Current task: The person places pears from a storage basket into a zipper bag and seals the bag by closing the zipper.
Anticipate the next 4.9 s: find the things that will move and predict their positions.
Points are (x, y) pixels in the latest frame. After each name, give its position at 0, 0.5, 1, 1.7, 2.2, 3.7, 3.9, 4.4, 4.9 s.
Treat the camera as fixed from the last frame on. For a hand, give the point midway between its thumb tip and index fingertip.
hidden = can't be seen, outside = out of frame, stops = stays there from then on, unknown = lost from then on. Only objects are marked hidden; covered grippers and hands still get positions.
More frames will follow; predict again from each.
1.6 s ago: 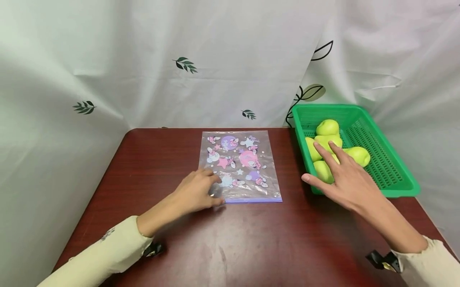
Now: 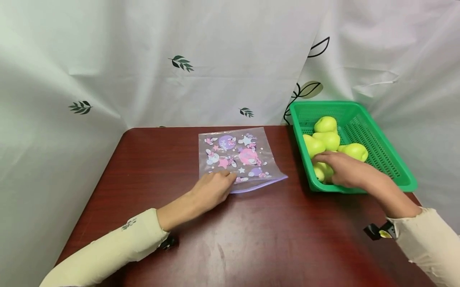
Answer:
clear printed zipper bag: (239, 159) (238, 154) (243, 150) (247, 135) (247, 154) (247, 165) (246, 159) (239, 156) (231, 162)
green pear: (321, 171) (321, 170) (321, 172) (333, 146) (331, 144) (291, 153) (294, 154) (293, 155) (298, 134)
left hand: (228, 183) (228, 173) (231, 161) (234, 143) (249, 136) (261, 138) (248, 130) (247, 122) (249, 131)
right hand: (318, 174) (318, 172) (315, 176) (331, 146) (330, 142) (285, 148) (289, 149) (290, 151) (302, 131)

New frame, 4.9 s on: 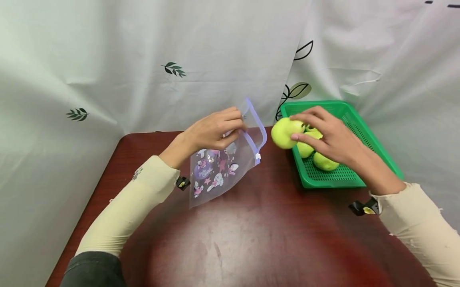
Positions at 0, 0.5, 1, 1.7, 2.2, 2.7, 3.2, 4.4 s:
clear printed zipper bag: (224, 161) (224, 155) (225, 155) (228, 155) (229, 152) (228, 153) (228, 153) (236, 146)
green pear: (286, 132) (267, 127) (259, 136) (245, 146) (234, 153) (232, 155) (231, 155) (233, 152)
left hand: (240, 131) (239, 130) (239, 129) (238, 127) (232, 124) (233, 125) (231, 125) (232, 115)
right hand: (290, 129) (275, 123) (262, 135) (264, 133) (295, 127) (321, 142) (328, 152) (329, 156)

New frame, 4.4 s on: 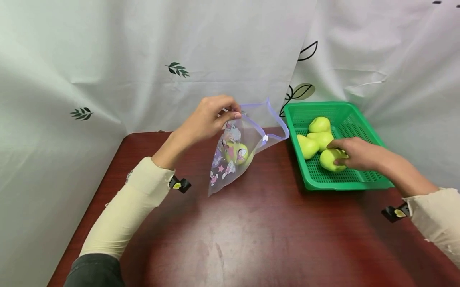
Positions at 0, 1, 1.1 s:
green pear: (333, 159) (333, 126) (330, 120)
right hand: (333, 157) (334, 120) (332, 115)

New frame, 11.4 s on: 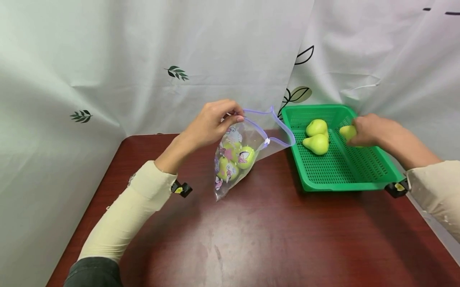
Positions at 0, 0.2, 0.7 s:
green pear: hidden (348, 120) (327, 101)

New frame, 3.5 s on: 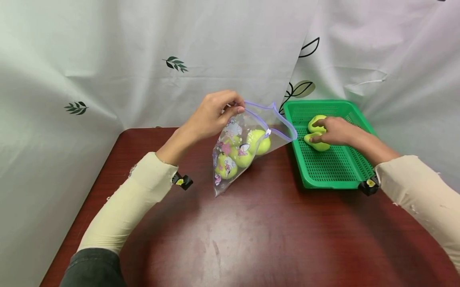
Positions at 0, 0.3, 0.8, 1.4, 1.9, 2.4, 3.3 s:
clear printed zipper bag: (244, 144) (244, 142) (245, 142) (243, 134) stops
green pear: (226, 167) (226, 167) (227, 167) (228, 161) stops
green pear: (231, 145) (232, 144) (232, 144) (231, 137) stops
green pear: (243, 155) (243, 155) (243, 155) (242, 146) stops
green pear: (259, 142) (259, 141) (259, 141) (256, 133) (253, 127) (253, 127) (249, 128)
green pear: (317, 141) (317, 141) (317, 141) (324, 148) (321, 138) (312, 100) (264, 119)
left hand: (240, 109) (242, 106) (244, 105) (241, 95) (241, 90) stops
right hand: (312, 132) (314, 134) (317, 141) (323, 149) (320, 135) (311, 94) (276, 97)

